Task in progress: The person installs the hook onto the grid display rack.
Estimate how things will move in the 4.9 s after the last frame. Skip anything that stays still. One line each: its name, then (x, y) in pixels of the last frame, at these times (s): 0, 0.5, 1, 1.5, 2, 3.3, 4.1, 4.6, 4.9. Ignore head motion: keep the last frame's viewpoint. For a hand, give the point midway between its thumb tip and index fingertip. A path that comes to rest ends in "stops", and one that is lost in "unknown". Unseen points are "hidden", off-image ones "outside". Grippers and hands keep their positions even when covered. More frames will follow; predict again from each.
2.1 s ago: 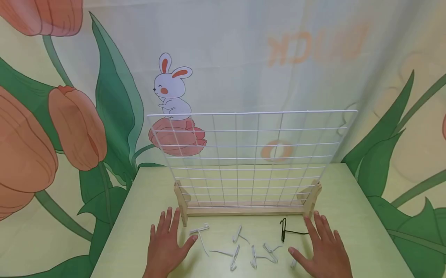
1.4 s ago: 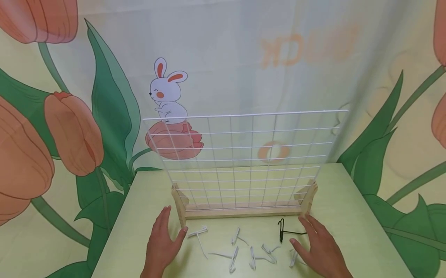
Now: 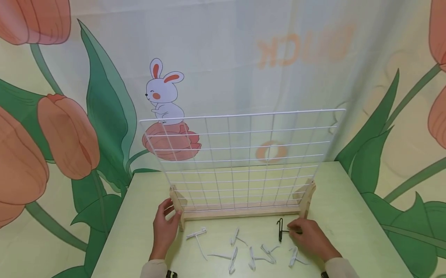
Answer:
black wire hook: (282, 230) (281, 230) (282, 229) (281, 228) (277, 220) (290, 195) (298, 186) (303, 179) (307, 175)
right hand: (283, 223) (282, 226) (283, 226) (282, 223) (279, 214) (294, 194) (302, 187) (306, 181) (310, 177)

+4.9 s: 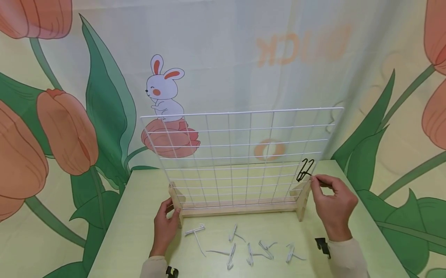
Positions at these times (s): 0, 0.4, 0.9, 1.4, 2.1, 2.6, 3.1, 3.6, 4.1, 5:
right hand: (308, 174) (306, 174) (303, 178) (304, 181) (307, 191) (299, 203) (293, 218) (291, 236) (289, 243) (288, 246)

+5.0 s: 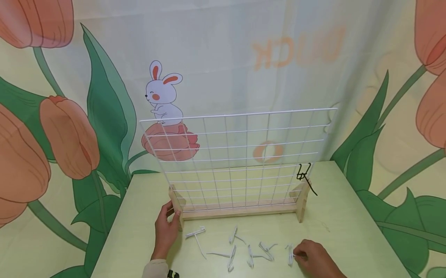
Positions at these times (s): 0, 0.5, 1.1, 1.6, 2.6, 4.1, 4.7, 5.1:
white wire hook: (291, 256) (292, 255) (291, 249) (294, 235) (286, 207) (275, 175) stops
right hand: (289, 248) (288, 247) (288, 238) (290, 226) (284, 202) (273, 173) (271, 176) (272, 179)

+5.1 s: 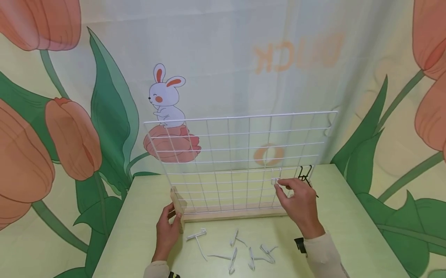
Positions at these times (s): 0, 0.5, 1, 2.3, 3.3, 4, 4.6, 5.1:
right hand: (273, 181) (273, 184) (276, 188) (276, 213) (268, 230) (267, 240) (265, 243) (265, 243)

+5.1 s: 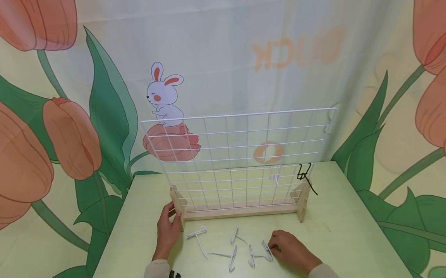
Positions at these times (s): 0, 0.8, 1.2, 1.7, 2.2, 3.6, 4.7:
white wire hook: (268, 249) (267, 245) (266, 239) (264, 230) (260, 220) (244, 183) (240, 181)
right hand: (265, 241) (266, 235) (266, 232) (261, 223) (260, 214) (242, 181) (236, 179)

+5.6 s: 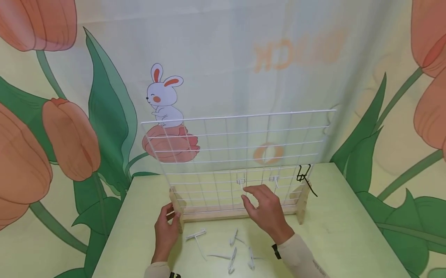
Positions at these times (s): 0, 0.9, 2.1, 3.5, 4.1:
white wire hook: (252, 258) (252, 258) (252, 257) (252, 250) (252, 240)
right hand: (242, 190) (255, 238) (251, 250) (251, 243) (253, 233)

